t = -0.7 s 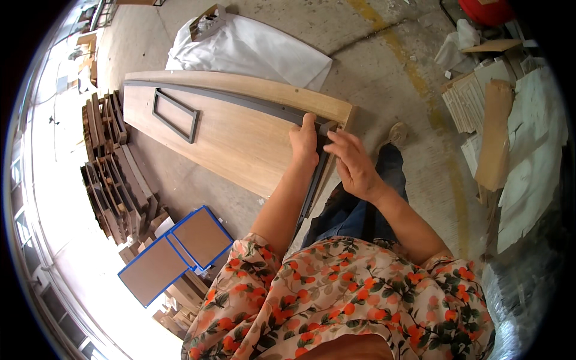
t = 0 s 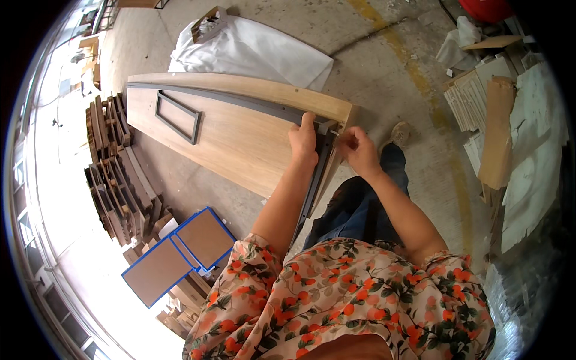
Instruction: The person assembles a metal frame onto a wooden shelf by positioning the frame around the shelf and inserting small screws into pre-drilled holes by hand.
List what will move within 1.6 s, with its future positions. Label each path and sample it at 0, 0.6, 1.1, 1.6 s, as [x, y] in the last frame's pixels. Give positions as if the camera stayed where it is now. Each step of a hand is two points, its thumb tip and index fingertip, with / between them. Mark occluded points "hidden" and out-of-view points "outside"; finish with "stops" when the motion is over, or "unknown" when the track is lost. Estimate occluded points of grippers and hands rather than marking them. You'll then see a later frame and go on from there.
right hand: [339, 142]/[342, 139] [350, 123]/[340, 132] [339, 153]/[337, 148] [339, 135]/[334, 129]

